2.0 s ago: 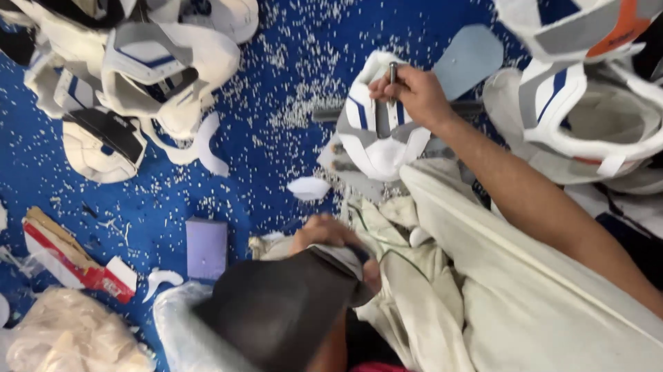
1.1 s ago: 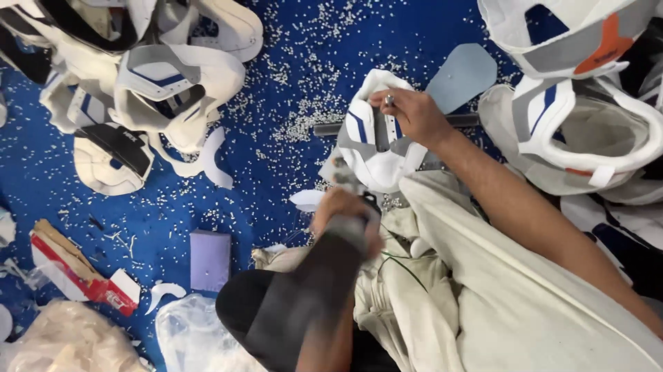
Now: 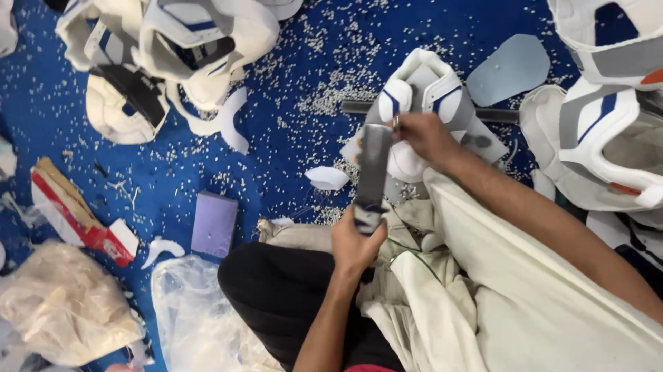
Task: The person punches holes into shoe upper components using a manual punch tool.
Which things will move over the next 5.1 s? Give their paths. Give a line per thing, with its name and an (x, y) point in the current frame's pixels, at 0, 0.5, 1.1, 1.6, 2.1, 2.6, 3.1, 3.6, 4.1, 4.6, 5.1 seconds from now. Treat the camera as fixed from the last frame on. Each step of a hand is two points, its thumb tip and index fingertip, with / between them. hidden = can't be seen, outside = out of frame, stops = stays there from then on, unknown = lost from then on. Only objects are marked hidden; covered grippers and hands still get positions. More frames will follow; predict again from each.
small metal hole punch: (396, 124) (392, 128) (396, 111) (407, 91) (410, 72) (411, 80) (492, 31) outside (480, 151) hidden hidden
flat metal striking bar with wrapped handle: (371, 184) (362, 215) (376, 168) (367, 172) (350, 168) (368, 173) (356, 248) stops
white and grey shoe upper with blue stripes: hidden hidden hidden hidden hidden hidden outside outside (388, 162) (421, 102) (416, 116)
left hand: (386, 223)/(369, 212) (381, 223)/(363, 215) (386, 208)/(368, 198) (387, 208)/(366, 198) (375, 209)/(355, 198) (375, 218)/(359, 206) (391, 122)/(369, 115) (339, 169)/(335, 156) (353, 157)/(351, 148) (381, 132)/(397, 112) (407, 185)/(409, 160)
right hand: (396, 133)/(386, 129) (395, 131)/(385, 126) (398, 117)/(391, 118) (400, 93)/(394, 92) (398, 76)/(394, 80) (407, 85)/(402, 84) outside outside (452, 161)/(446, 139) (448, 105)/(435, 78) (444, 158)/(429, 136)

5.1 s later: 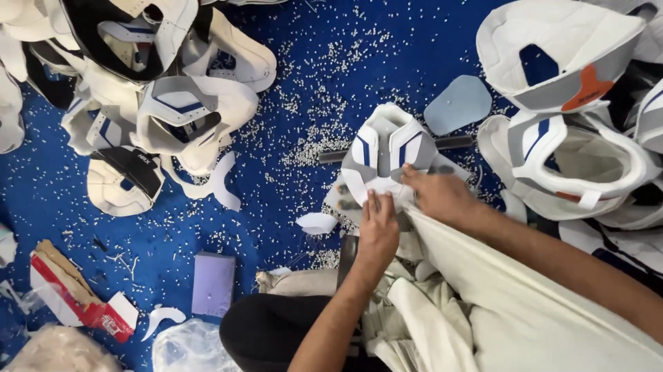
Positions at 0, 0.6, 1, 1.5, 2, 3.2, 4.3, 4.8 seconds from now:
small metal hole punch: hidden (396, 153) (391, 165) (398, 146) hidden (400, 129) (405, 113) (366, 168)
flat metal striking bar with wrapped handle: (347, 271) (352, 278) (306, 298) (344, 225) (376, 199) (341, 255) (327, 214) (314, 335)
left hand: (391, 218)/(389, 195) (364, 303)/(336, 267) (372, 301)/(331, 266) (374, 264)/(354, 259) (386, 239)/(369, 228) (387, 246)/(362, 236) (359, 247)/(343, 245) (351, 273)/(343, 271)
right hand: (420, 190)/(404, 172) (390, 158)/(389, 158) (388, 173)/(380, 166) (393, 145)/(388, 149) (394, 167)/(384, 158) (400, 128)/(397, 133) (403, 112)/(397, 116) (367, 171)/(355, 167)

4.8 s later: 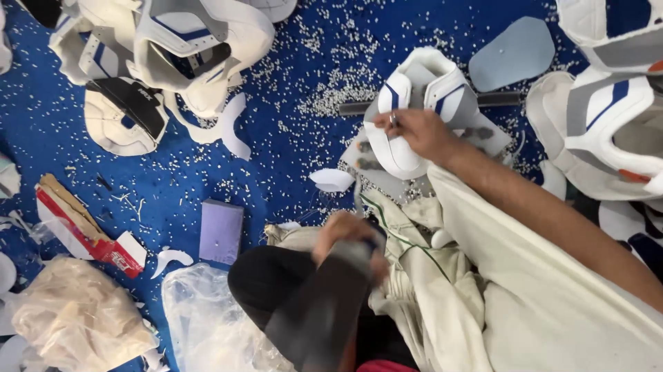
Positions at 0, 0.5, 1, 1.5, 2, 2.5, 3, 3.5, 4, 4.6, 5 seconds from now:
small metal hole punch: (394, 122) (398, 103) (400, 103) hidden hidden hidden (603, 27) (624, 59) (601, 96) (494, 84) (474, 88)
flat metal striking bar with wrapped handle: (329, 300) (334, 300) (355, 230) (383, 165) (382, 145) (388, 138) (346, 275) stops
white and grey shoe upper with blue stripes: (420, 112) (423, 113) (423, 113) (423, 113) (423, 113) (423, 113) (423, 113) (444, 3) outside outside (34, 27)
white and grey shoe upper with blue stripes: (613, 29) (613, 29) (613, 29) (613, 29) (613, 29) (613, 29) (613, 29) outside (511, 65) (401, 121) (406, 120)
left hand: (371, 237)/(361, 234) (390, 238)/(358, 227) (391, 208)/(368, 195) (392, 196)/(370, 187) (390, 191)/(367, 175) (388, 186)/(369, 177) (364, 165)/(345, 161) (361, 23)/(350, 28) (325, 17)/outside (359, 109)/(356, 94) (376, 167)/(390, 144)
right hand: (394, 126)/(381, 119) (394, 107)/(392, 112) (399, 103)/(392, 103) (399, 104)/(390, 103) (401, 98)/(389, 90) (391, 77)/(386, 77) (577, 35)/(564, 27) (605, 71)/(610, 63) (561, 101)/(577, 86) (447, 107)/(463, 50) (451, 128)/(430, 101)

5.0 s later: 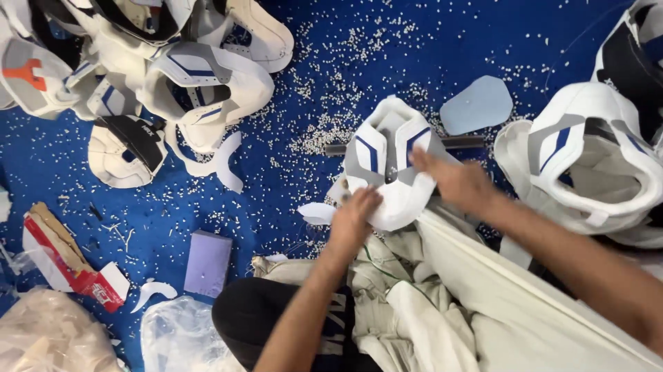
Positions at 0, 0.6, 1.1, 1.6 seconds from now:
small metal hole punch: (449, 139) (432, 142) (407, 160) (404, 174)
flat metal striking bar with wrapped handle: (337, 302) (337, 302) (354, 281) (343, 291)
left hand: (366, 205)/(378, 184) (387, 267)/(384, 230) (356, 300)/(330, 266) (391, 302)/(357, 266)
right hand: (432, 172)/(412, 147) (423, 151)/(417, 146) (403, 164)/(400, 163) (403, 182)/(389, 172)

